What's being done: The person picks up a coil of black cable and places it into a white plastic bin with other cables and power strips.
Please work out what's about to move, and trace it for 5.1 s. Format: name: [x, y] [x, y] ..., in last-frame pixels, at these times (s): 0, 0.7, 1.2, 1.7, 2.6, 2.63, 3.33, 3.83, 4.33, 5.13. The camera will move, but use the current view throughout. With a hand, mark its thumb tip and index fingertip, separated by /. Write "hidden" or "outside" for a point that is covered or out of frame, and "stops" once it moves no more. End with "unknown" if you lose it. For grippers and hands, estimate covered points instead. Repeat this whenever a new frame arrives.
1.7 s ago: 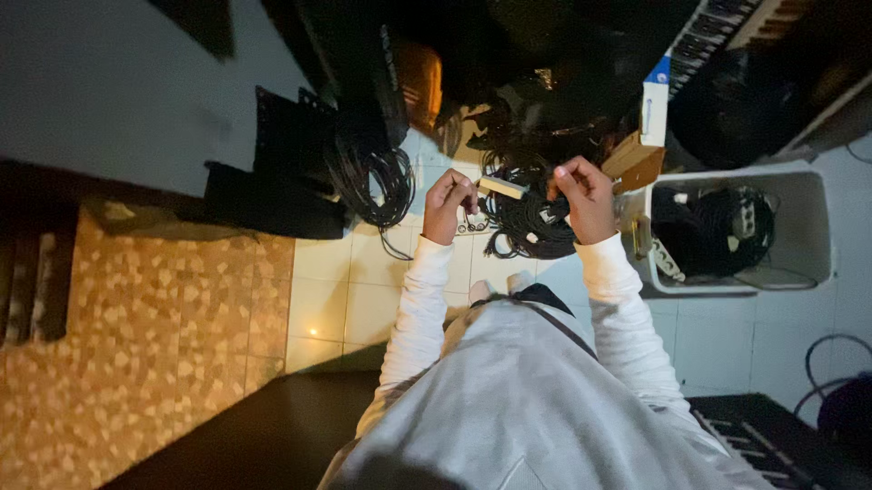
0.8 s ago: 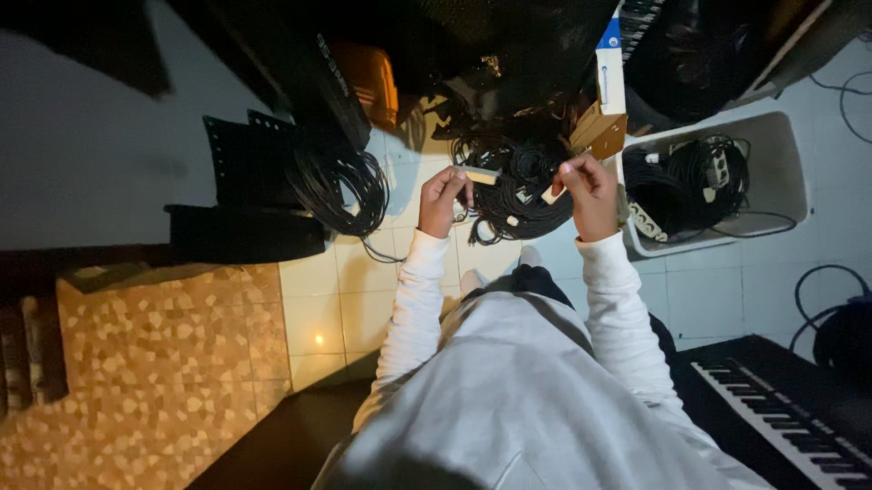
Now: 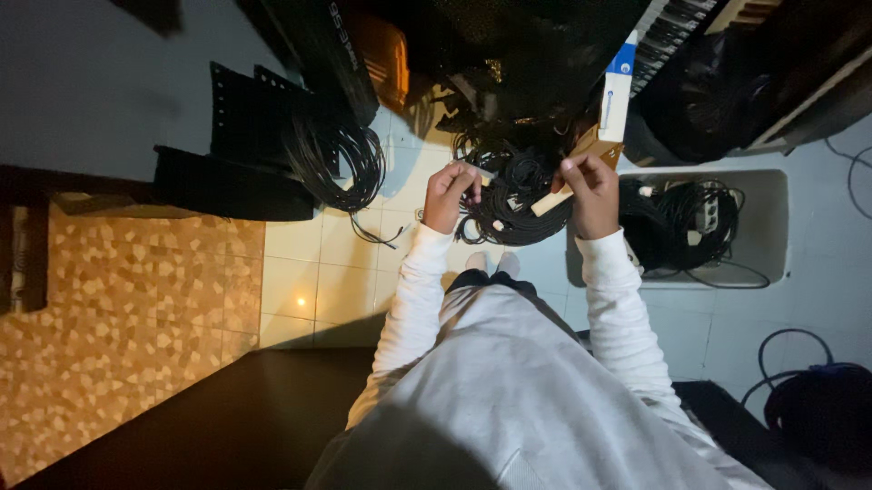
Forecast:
small black power cable coil: [523, 174] [523, 174] [523, 174] [523, 174] [523, 174] [523, 174] [538, 216] [545, 218] [548, 219] [561, 262]
left hand: [471, 171]/[473, 188] [481, 172]/[481, 195] [491, 214]/[491, 217] [500, 261]/[503, 275] [511, 258]/[514, 253] [511, 257]/[514, 252] unknown
right hand: [565, 164]/[562, 172] [600, 176]/[596, 188] [596, 207]/[595, 215] [568, 256]/[571, 270] [559, 244]/[570, 239] [560, 243]/[574, 236] [542, 235]/[566, 227] [571, 243]/[579, 238] [568, 258]/[563, 255] [548, 301]/[553, 284]

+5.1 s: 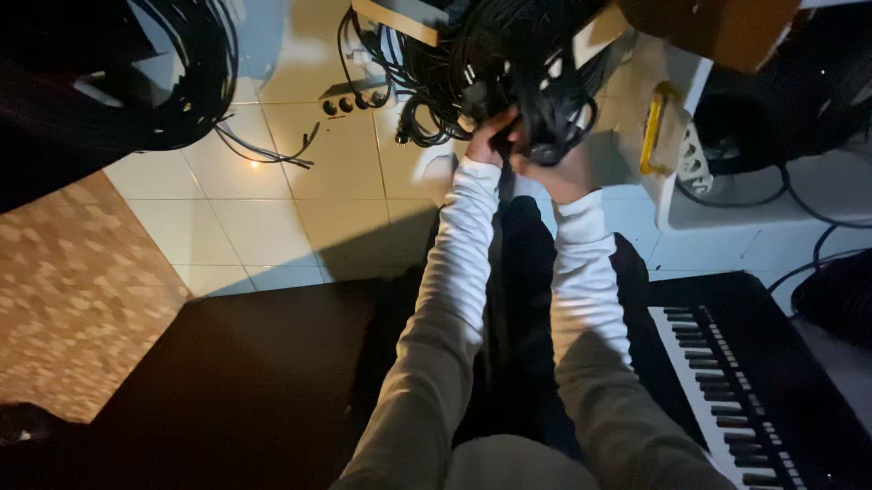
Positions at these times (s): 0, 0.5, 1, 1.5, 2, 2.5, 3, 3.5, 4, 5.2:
small black power cable coil: [538, 95] hidden hidden hidden hidden hidden hidden outside hidden hidden
left hand: [499, 110]/[517, 120] [461, 117]/[474, 108] [506, 90]/[512, 68] [499, 38]/[503, 47] [551, 84]/[562, 49] [708, 248]/[731, 238] outside outside outside outside
right hand: [516, 162]/[524, 132] [477, 226]/[531, 132] [520, 179]/[564, 129] [503, 183]/[586, 88] [581, 211]/[673, 138] [774, 376]/outside outside outside outside outside

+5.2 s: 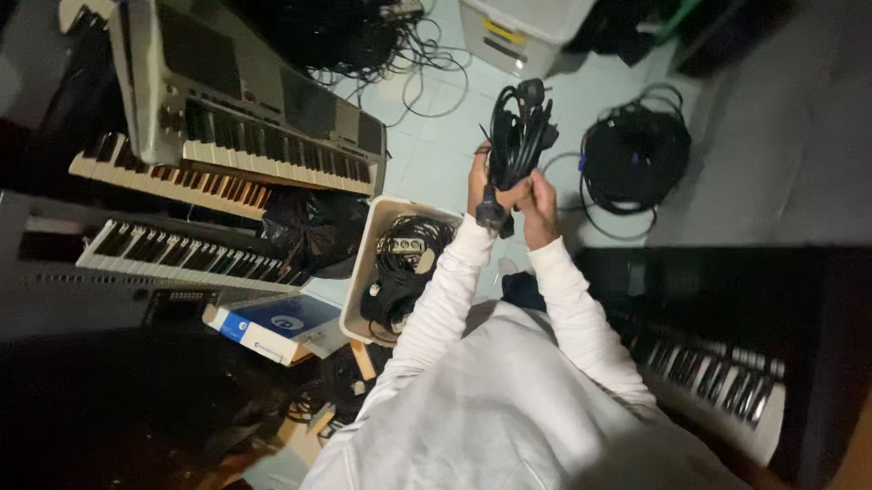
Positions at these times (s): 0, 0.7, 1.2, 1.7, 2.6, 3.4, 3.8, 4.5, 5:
small black power cable coil: [516, 140] [281, 209] [155, 298] [241, 277] [332, 287] [386, 254] [398, 237] [374, 211] [365, 218]
black extension cord with white sockets: [409, 250] [409, 250] [409, 250] [409, 250] [409, 250] [409, 250] [409, 250] [331, 276] [331, 276]
left hand: [525, 175]/[502, 140] [322, 224]/[258, 199] [242, 345]/[143, 329] [240, 293]/[229, 264] [325, 317]/[329, 280] [380, 272]/[399, 263] [411, 247]/[406, 246] [454, 259]/[440, 250] [438, 253]/[442, 255]
right hand: [519, 184]/[525, 168] [296, 247]/[291, 218] [207, 313]/[188, 306] [272, 300]/[249, 295] [357, 301]/[335, 281] [400, 273]/[394, 243] [409, 251]/[404, 232] [385, 226]/[393, 197] [373, 229]/[377, 203]

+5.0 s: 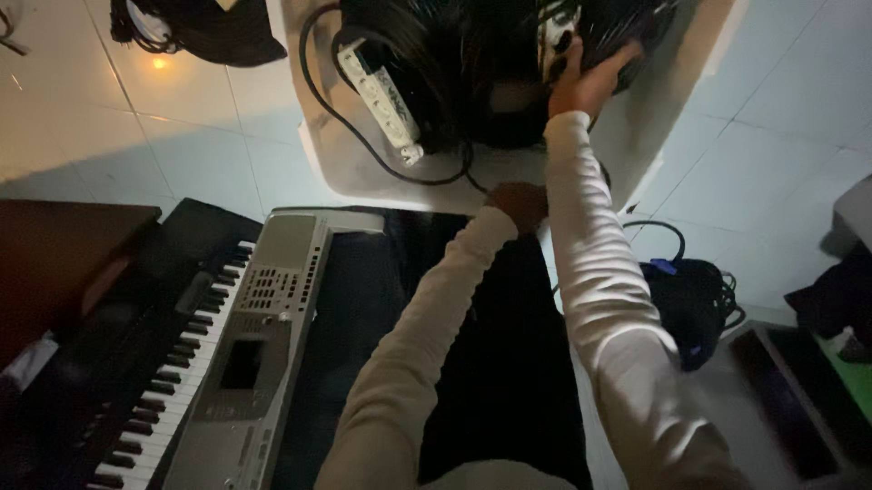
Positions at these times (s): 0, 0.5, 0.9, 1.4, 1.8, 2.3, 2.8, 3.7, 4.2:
small black power cable coil: [613, 30] [609, 34] [603, 45] [603, 45] [603, 45] [605, 48] [610, 30] [523, 10] [523, 10]
black extension cord with white sockets: [545, 54] [545, 66] [553, 66] [556, 71] [552, 72] [551, 62] [521, 64] stops
left hand: [545, 210]/[538, 209] [544, 121]/[534, 109] [532, 65]/[538, 47] [522, 40]/[513, 35] [526, 47]/[522, 32] [522, 70]/[500, 30] [538, 95]/[505, 37] [547, 104]/[493, 31] [510, 226]/[452, 30]
right hand: [576, 46]/[637, 45] [563, 48]/[608, 21] [627, 76]/[628, 69] [658, 24]/[664, 16] [640, 39]/[650, 24] [597, 77]/[642, 35] [575, 92]/[602, 47] [595, 93]/[631, 33] [568, 190]/outside

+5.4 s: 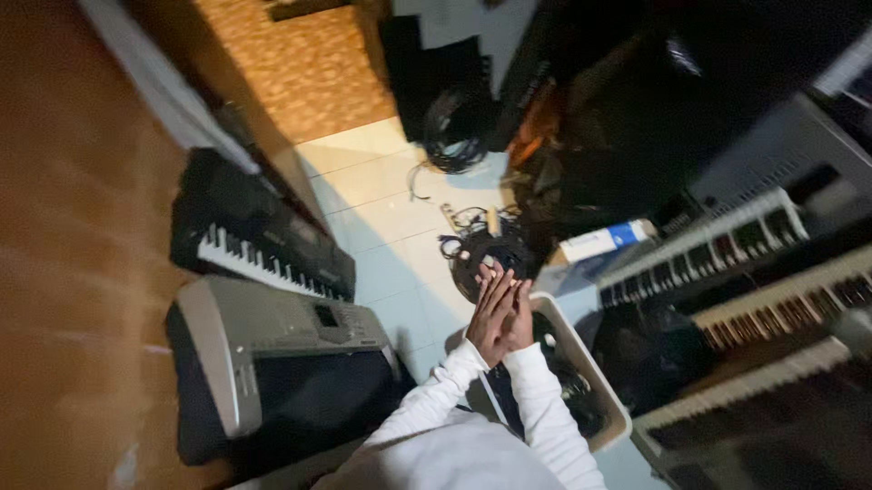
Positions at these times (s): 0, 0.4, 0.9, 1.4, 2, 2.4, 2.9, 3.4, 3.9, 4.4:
left hand: [518, 320]/[514, 279] [399, 278]/[422, 266] [373, 292]/[395, 272] [344, 286]/[342, 300] [312, 284]/[305, 264] [301, 285]/[310, 278] [296, 265]/[306, 259] [307, 214]/[319, 209] [352, 169]/[364, 165] [503, 188]/[516, 189]
right hand: [529, 283]/[496, 265] [408, 300]/[398, 266] [381, 281]/[378, 253] [409, 267]/[405, 270] [383, 266]/[382, 249] [389, 257]/[383, 252] [379, 244]/[374, 240] [390, 199]/[385, 196] [424, 178]/[421, 172] [565, 247]/[568, 238]

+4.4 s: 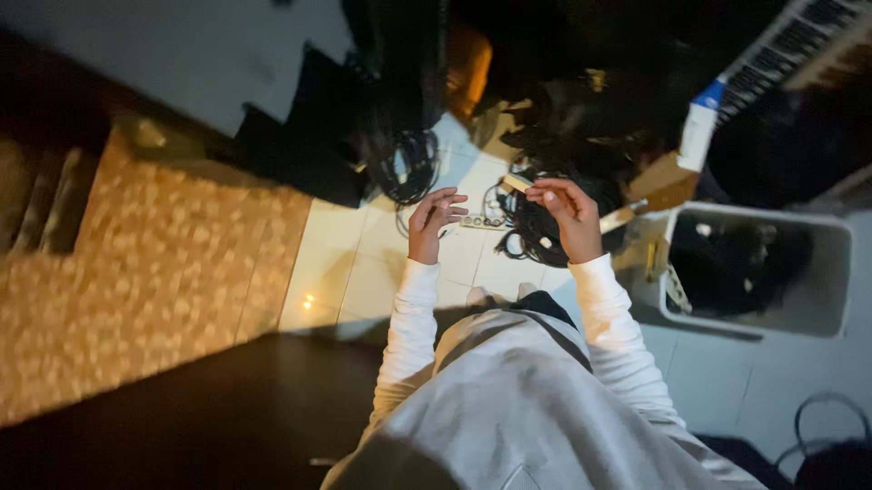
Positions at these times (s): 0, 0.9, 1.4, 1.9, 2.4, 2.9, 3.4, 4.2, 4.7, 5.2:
large black cable coil with cream power strip: [561, 231] [561, 231] [561, 231] [561, 231] [561, 231] [626, 224] [630, 218] [622, 211] [579, 187] [579, 175]
left hand: [444, 205]/[452, 192] [572, 129]/[577, 130] [572, 140]/[578, 134] [572, 160]/[576, 158] [582, 184]/[582, 175] [595, 196]/[591, 191] [586, 203]/[587, 199] [603, 197]/[609, 200] [587, 185]/[585, 188] [585, 178]/[580, 180]
right hand: [547, 193]/[538, 184] [693, 140]/[685, 145] [659, 145]/[655, 143] [629, 168]/[628, 166] [613, 189]/[623, 187] [586, 198]/[608, 194] [596, 201]/[607, 199] [597, 216]/[608, 214] [562, 199]/[573, 197] [603, 175]/[603, 178]

